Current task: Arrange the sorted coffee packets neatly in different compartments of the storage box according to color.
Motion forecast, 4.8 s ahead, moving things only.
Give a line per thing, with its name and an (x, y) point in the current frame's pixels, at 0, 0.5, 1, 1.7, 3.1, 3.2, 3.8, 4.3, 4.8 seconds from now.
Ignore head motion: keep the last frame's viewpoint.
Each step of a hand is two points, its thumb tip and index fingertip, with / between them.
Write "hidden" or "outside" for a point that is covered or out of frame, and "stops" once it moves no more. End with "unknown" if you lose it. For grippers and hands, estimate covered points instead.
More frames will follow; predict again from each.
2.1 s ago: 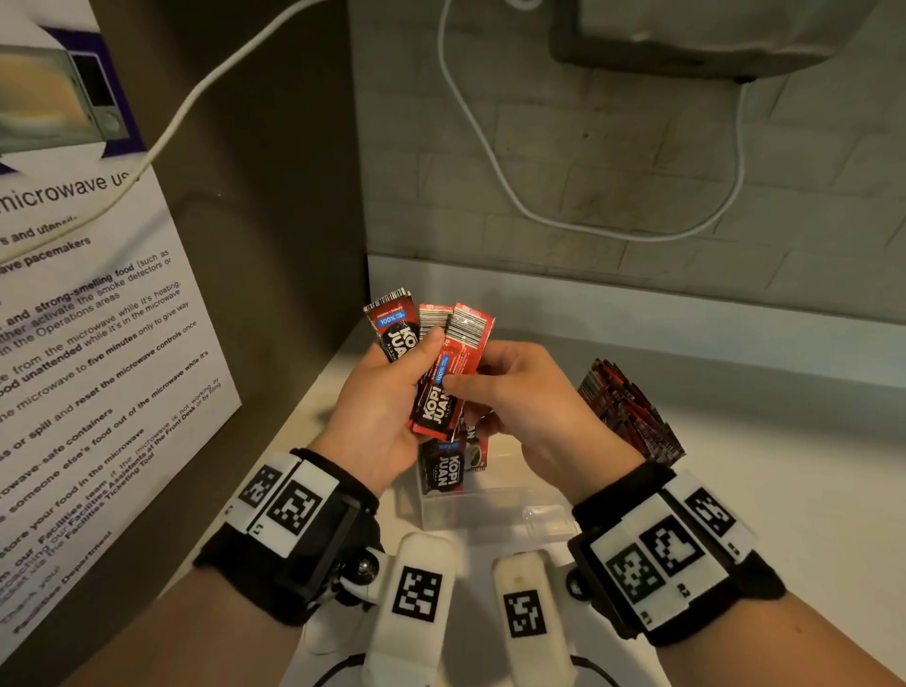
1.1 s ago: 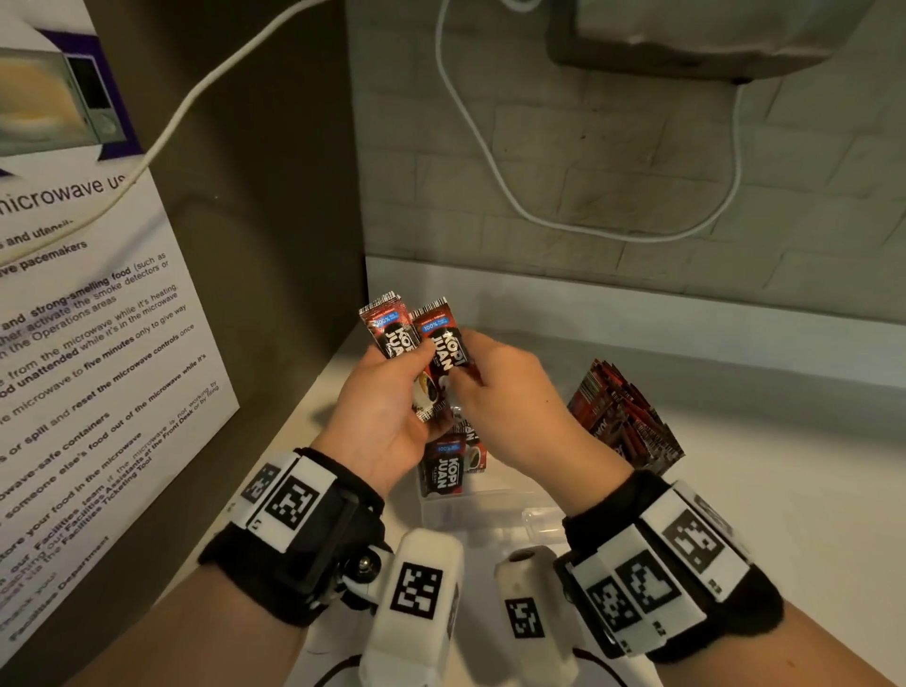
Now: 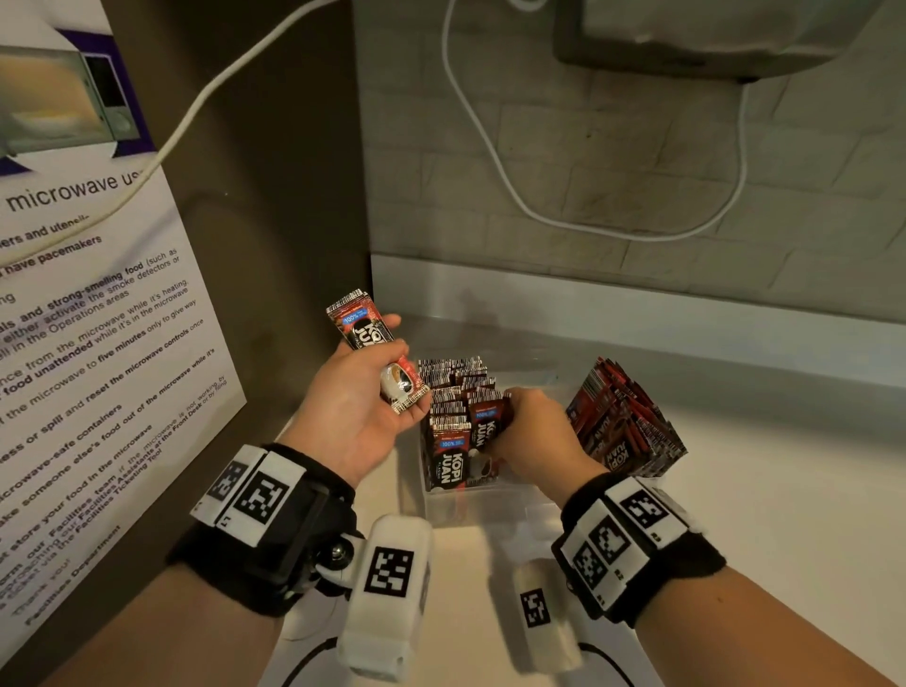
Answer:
small bunch of red and black coffee packets: (377, 348) (380, 353) (395, 359) (450, 368) (467, 441) (469, 439) (466, 443) stops
red and black coffee packet: (486, 429) (481, 438) (486, 435) (485, 450) hidden hidden hidden hidden hidden
left hand: (409, 345)/(408, 318) (413, 346)/(414, 323) (404, 341)/(425, 336) (467, 348)/(481, 340) (458, 450)/(455, 350) (452, 449)/(466, 364) (451, 446)/(460, 361) (445, 448)/(453, 354) (464, 448)/(435, 342)
right hand: (492, 440)/(487, 426) (472, 454)/(494, 418) (470, 455)/(494, 420) (461, 370)/(464, 359) (475, 459)/(473, 437) (476, 460)/(467, 442) (467, 464)/(460, 438) (457, 465)/(458, 427) (464, 466)/(477, 424)

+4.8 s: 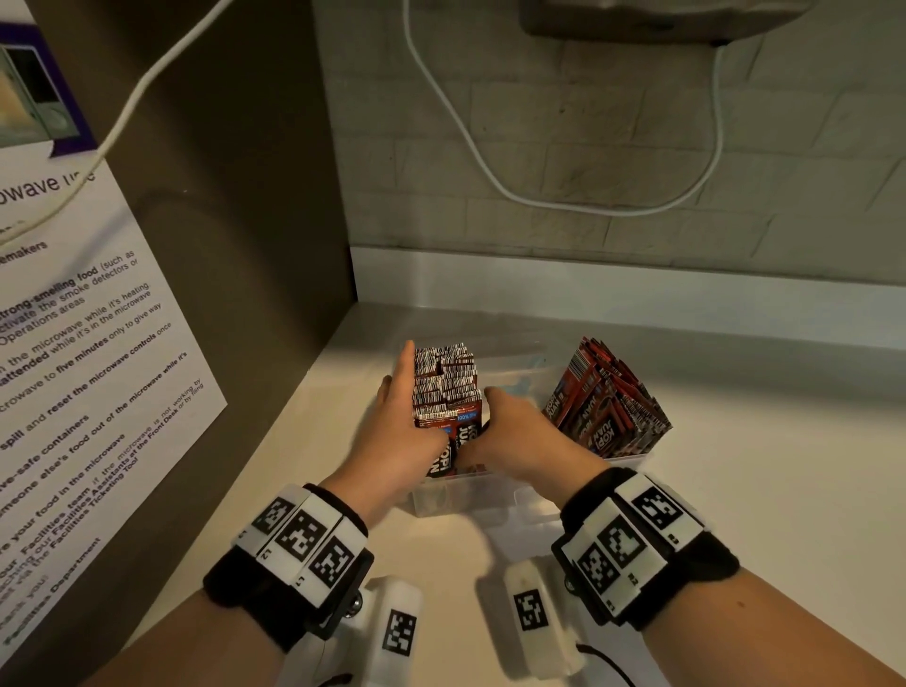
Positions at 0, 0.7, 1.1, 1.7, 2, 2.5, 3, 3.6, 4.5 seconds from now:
large pile of dark red coffee packets: (606, 402) (621, 398) (623, 394) (621, 400) (617, 390) (601, 394) (605, 395) (605, 398) (607, 404)
left hand: (449, 436)/(415, 332) (658, 478)/(577, 353) (643, 455)/(582, 378) (597, 434)/(585, 389) (600, 436)/(593, 393) (587, 407)/(586, 382) (603, 426)/(595, 385) (591, 410)/(583, 378) (585, 406)/(587, 379)
right hand: (452, 454)/(463, 412) (622, 327)/(599, 314) (609, 325)/(581, 315) (597, 389)/(572, 346) (620, 445)/(572, 354) (619, 425)/(571, 352) (606, 422)/(575, 359) (606, 396)/(581, 348) (594, 385)/(587, 375)

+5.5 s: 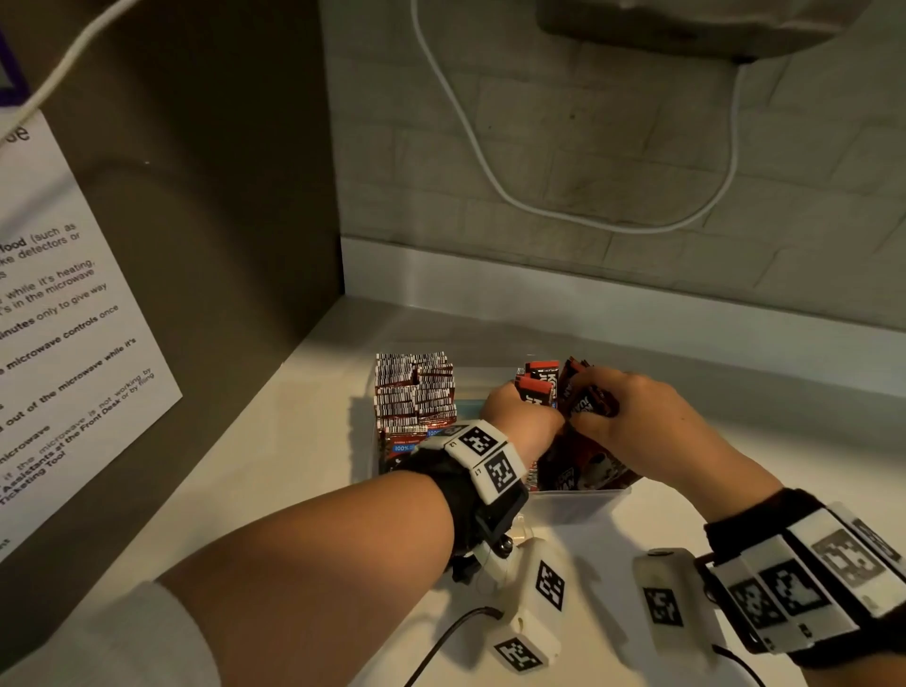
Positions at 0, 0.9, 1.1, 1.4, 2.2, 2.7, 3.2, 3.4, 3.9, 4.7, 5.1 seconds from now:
large pile of dark red coffee packets: (587, 432) (593, 431) (589, 428) (582, 430) (598, 431) (610, 442) (631, 459) stops
thick bunch of red and black coffee packets: (537, 392) (543, 390) (538, 388) (528, 384) (530, 378) (505, 331) (422, 325) (433, 325) (432, 365) (405, 368) (411, 361)
thin stack of red and black coffee packets: hidden hidden hidden hidden hidden hidden hidden hidden hidden (501, 348) (482, 387)
left hand: (558, 422)/(559, 401) (568, 421)/(573, 397) (565, 418)/(565, 396) (558, 413)/(554, 397) (557, 408)/(550, 392) (548, 331)/(536, 317) (442, 292)/(384, 252) (453, 282)/(384, 259) (472, 335)/(480, 336) (448, 354)/(454, 343) (475, 370)/(471, 339)
right hand: (570, 411)/(566, 377) (573, 467)/(575, 381) (571, 466)/(568, 386) (579, 459)/(569, 383) (571, 457)/(579, 369) (507, 407)/(525, 331) (429, 378)/(437, 324) (440, 365)/(452, 351) (459, 355)/(482, 352) (480, 365)/(488, 339) (465, 395)/(477, 375)

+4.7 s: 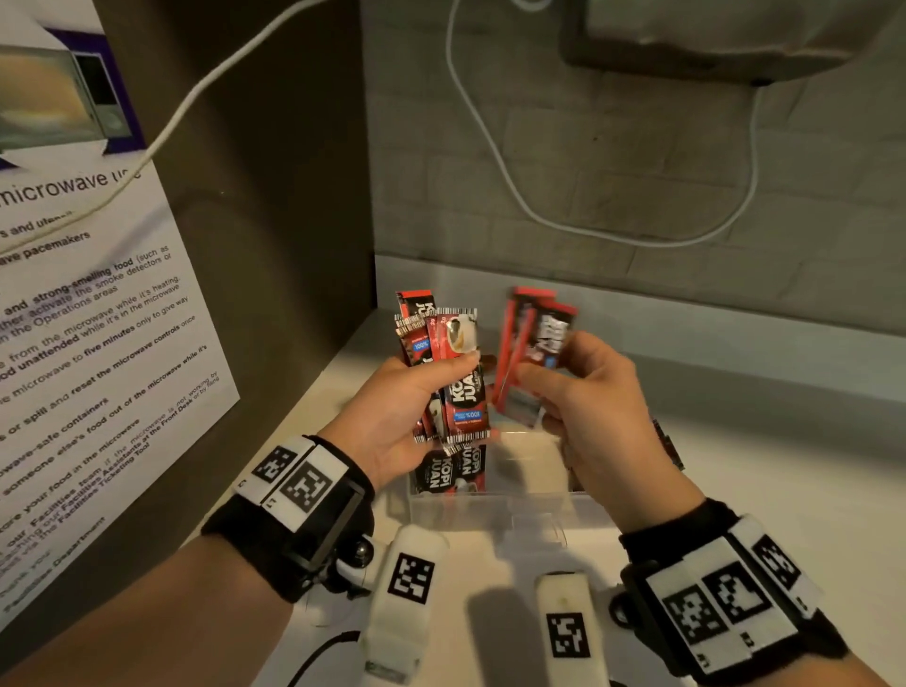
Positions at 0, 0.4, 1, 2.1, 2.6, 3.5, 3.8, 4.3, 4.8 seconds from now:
thick bunch of red and black coffee packets: (443, 373) (449, 367) (458, 358) (452, 357) (455, 349) (476, 348) (490, 352) (395, 327) (346, 379)
thin stack of red and black coffee packets: (532, 354) (517, 387) (520, 361) (535, 363) (539, 384) (566, 351) (574, 358) (544, 396) (530, 377)
left hand: (484, 360)/(488, 350) (509, 374)/(503, 346) (508, 355)/(506, 337) (495, 335)/(500, 328) (509, 374)/(489, 351) (531, 356)/(527, 338) (538, 376)/(539, 349) (445, 331)/(438, 315) (390, 370)/(384, 358)
right hand: (512, 370)/(520, 346) (500, 397)/(511, 378) (499, 373)/(499, 351) (516, 359)/(499, 339) (533, 386)/(507, 367) (565, 331)/(595, 309) (543, 331)/(581, 319) (515, 378)/(520, 374) (521, 397)/(527, 366)

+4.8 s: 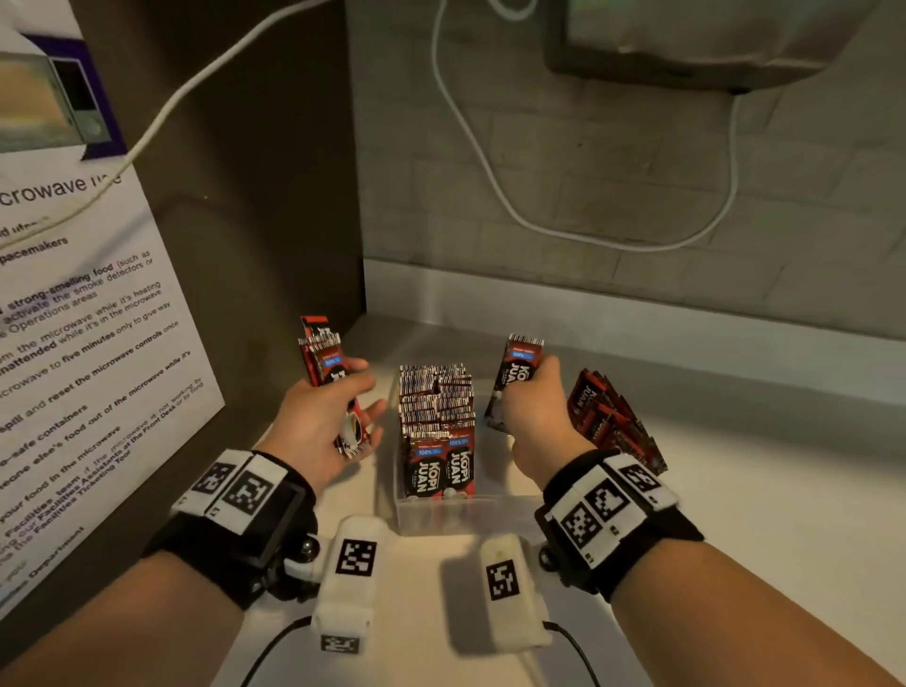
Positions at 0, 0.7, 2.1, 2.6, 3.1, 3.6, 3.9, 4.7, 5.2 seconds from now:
thick bunch of red and black coffee packets: (333, 384) (346, 418) (348, 420) (334, 353) (428, 353) (413, 341) (420, 351) (389, 321) (367, 324)
thin stack of red and black coffee packets: (514, 380) (491, 402) (490, 405) (485, 412) stops
red and black coffee packet: hidden hidden hidden hidden (473, 350) (508, 325) (499, 381) (471, 355) (525, 381)
left hand: (377, 374)/(370, 362) (388, 413)/(385, 403) (388, 416)/(385, 402) (356, 325)/(369, 324) (445, 340)/(454, 336) (444, 343)/(443, 330) (455, 379)/(451, 354) (449, 343)/(427, 320) (420, 326)/(395, 317)
right hand: (508, 400)/(514, 369) (486, 419)/(478, 388) (479, 384)/(501, 357) (510, 342)/(537, 313) (460, 360)/(468, 349) (507, 331)/(500, 322) (486, 399)/(476, 329) (476, 367)/(473, 374) (530, 404)/(502, 372)

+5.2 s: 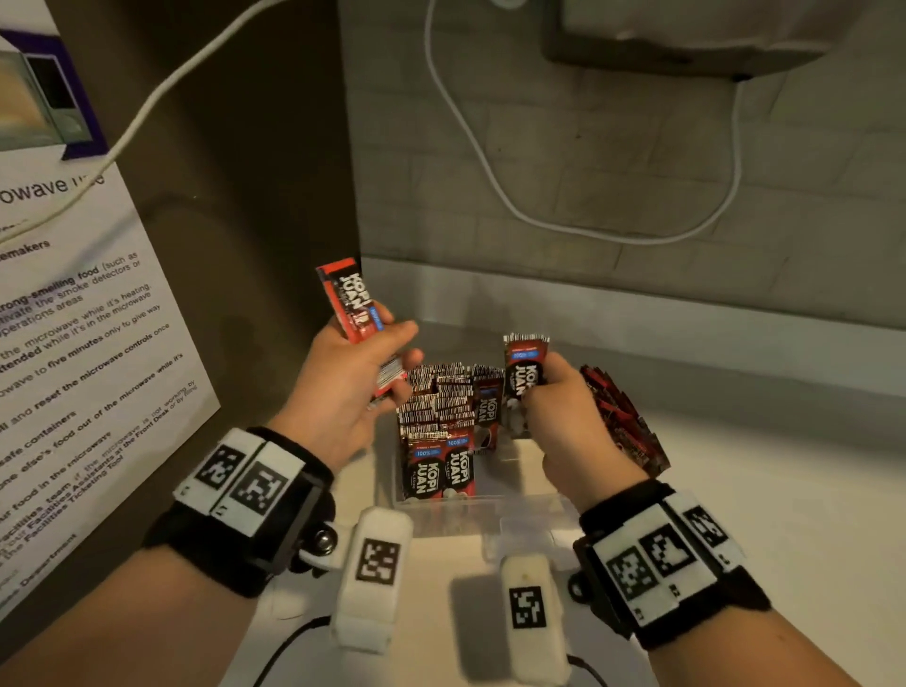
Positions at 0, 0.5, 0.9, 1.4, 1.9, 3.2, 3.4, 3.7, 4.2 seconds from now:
thick bunch of red and black coffee packets: (361, 323) (322, 379) (326, 387) (329, 389) (377, 344) (427, 362) (427, 358) (428, 366) (456, 412)
red and black coffee packet: (524, 380) (501, 415) (495, 415) (487, 412) (484, 426) (484, 426) (484, 426) (484, 426) hidden
left hand: (415, 324)/(390, 316) (368, 373)/(349, 368) (372, 378)/(357, 376) (373, 376)/(361, 376) (399, 316)/(418, 320) (449, 328)/(467, 312) (449, 331)/(466, 309) (448, 329)/(472, 325) (499, 391)/(507, 416)
right hand: (530, 402)/(500, 370) (518, 430)/(508, 406) (501, 426)/(503, 406) (494, 422)/(497, 422) (489, 348)/(488, 336) (471, 368)/(460, 310) (471, 368)/(470, 351) (515, 349)/(511, 344) (470, 375)/(486, 335)

